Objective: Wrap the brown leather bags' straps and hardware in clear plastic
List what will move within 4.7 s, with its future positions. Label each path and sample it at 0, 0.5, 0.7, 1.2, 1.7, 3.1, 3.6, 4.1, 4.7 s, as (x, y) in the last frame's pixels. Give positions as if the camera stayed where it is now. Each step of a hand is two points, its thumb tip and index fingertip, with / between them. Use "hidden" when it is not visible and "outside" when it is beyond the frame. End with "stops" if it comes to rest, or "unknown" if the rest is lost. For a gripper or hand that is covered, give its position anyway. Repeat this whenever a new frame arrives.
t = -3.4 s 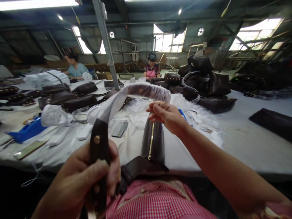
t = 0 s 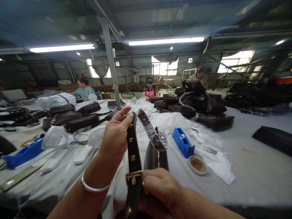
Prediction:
brown leather bag with studded buckle strap: (156, 163) (152, 172) (152, 172) (154, 158) (154, 158) (170, 161) (170, 159) (170, 157) (157, 153)
translucent plastic sleeve: hidden hidden hidden hidden hidden hidden hidden (199, 155) (171, 174)
left hand: (135, 116)/(132, 108) (142, 128)/(145, 125) (145, 132)/(149, 129) (138, 128)/(142, 126) (151, 161)/(153, 152) (171, 163)/(166, 178) unknown
right hand: (138, 205)/(142, 212) (150, 170)/(149, 165) (147, 163)/(147, 163) (139, 206)/(129, 193) (161, 198)/(153, 181) (179, 158)/(177, 164) (203, 157)/(204, 158) (202, 148)/(200, 155) (172, 179)/(170, 187)

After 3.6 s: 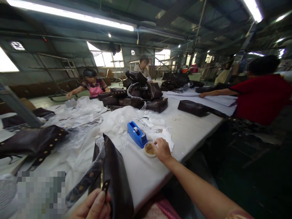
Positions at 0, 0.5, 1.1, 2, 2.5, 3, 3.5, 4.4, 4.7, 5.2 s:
brown leather bag with studded buckle strap: (105, 188) (104, 184) (81, 195) (87, 189) (91, 191) (93, 192) (91, 190) (85, 199) (85, 199) (81, 207)
translucent plastic sleeve: hidden (145, 149) (105, 216) (112, 179) (108, 196) (110, 194) (114, 191) (117, 171) (116, 174) (109, 177)
right hand: (152, 145)/(153, 144) (146, 141)/(147, 148) outside (116, 182)/(123, 185) (125, 168)/(128, 180) (147, 151)/(152, 138) (119, 196)/(127, 206) (122, 171)/(131, 175) (121, 174)/(131, 181) (120, 177)/(128, 186)

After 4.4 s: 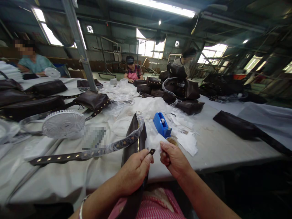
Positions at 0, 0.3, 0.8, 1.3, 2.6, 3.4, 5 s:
brown leather bag with studded buckle strap: (135, 146) (134, 146) (131, 149) (132, 148) (129, 144) (127, 157) (132, 163)
translucent plastic sleeve: (155, 141) (154, 142) (149, 142) (149, 143) (135, 164) (129, 150) (139, 150)
left hand: (152, 154)/(153, 165) (151, 154)/(152, 165) (149, 153)/(150, 164) (148, 152)/(149, 163) (123, 145)/(130, 156) (126, 136)/(125, 132) outside
right hand: (161, 143)/(164, 150) (161, 144)/(163, 153) (159, 146)/(160, 156) (159, 145)/(160, 155) (133, 176)/(133, 183) (137, 175)/(136, 183) (137, 170)/(137, 175)

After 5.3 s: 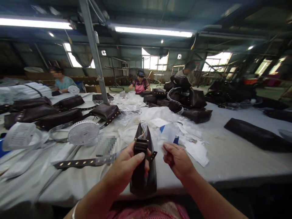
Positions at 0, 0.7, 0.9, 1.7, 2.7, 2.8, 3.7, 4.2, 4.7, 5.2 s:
brown leather bag with studded buckle strap: (144, 161) (145, 165) (142, 165) (138, 161) (138, 159) (137, 159) (138, 155) (137, 150) (137, 147) (139, 162)
translucent plastic sleeve: (169, 134) (163, 134) (161, 133) (155, 135) (150, 142) (150, 142) (144, 141) stops
left hand: (146, 153)/(148, 153) (152, 142)/(153, 146) (152, 143)/(154, 152) (152, 146)/(154, 154) (150, 153)/(151, 154) (150, 153)/(151, 154) (147, 154)/(150, 157) (146, 155)/(147, 157) (142, 156)/(146, 159) (146, 148)/(148, 152)
right hand: (165, 144)/(167, 150) (164, 133)/(166, 140) (163, 133)/(162, 140) (156, 138)/(156, 146) (152, 142)/(156, 155) (152, 143)/(157, 157) (153, 148)/(151, 152) (151, 149)/(148, 153) (148, 152)/(147, 157) (154, 151)/(153, 158)

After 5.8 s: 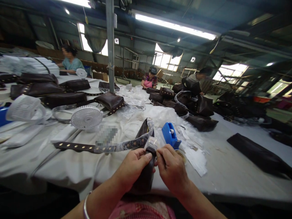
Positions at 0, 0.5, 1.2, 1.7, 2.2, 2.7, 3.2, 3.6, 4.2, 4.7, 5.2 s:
brown leather bag with studded buckle strap: (145, 161) (143, 147) (145, 153) (144, 155) (143, 156) (143, 152) (143, 157) (142, 153) (143, 150) (153, 149) (155, 153)
translucent plastic sleeve: (153, 145) (156, 142) (147, 147) (157, 146) (156, 147) (150, 152) (151, 156) (162, 153) (153, 169) (142, 154) (147, 189)
left hand: (154, 154)/(154, 157) (144, 158)/(146, 164) (148, 160)/(148, 171) (147, 159)/(150, 162) (147, 180)/(142, 187) (144, 171)/(145, 172) (139, 177)/(144, 173) (141, 189)/(142, 185) (141, 184)/(146, 177) (149, 151)/(151, 147) (156, 155)/(156, 155)
right hand: (159, 153)/(156, 158) (153, 158)/(151, 164) (157, 159)/(154, 165) (155, 163)/(154, 171) (160, 162)/(157, 169) (154, 180)/(153, 189) (151, 157)/(152, 165) (156, 167)/(153, 169) (151, 177)/(149, 179) (147, 185)/(147, 184) (160, 154)/(159, 160)

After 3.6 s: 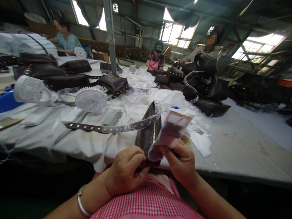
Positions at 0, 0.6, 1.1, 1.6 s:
brown leather bag with studded buckle strap: (148, 134) (149, 130) (160, 130) (161, 134)
translucent plastic sleeve: (170, 134) (159, 149) (148, 134) (153, 166)
left hand: (147, 166)/(148, 162) (147, 161)/(152, 156) (158, 131)/(158, 127) (163, 136)/(162, 136)
right hand: (163, 148)/(160, 149) (158, 156)/(156, 158) (154, 163)/(153, 161) (167, 136)/(164, 141)

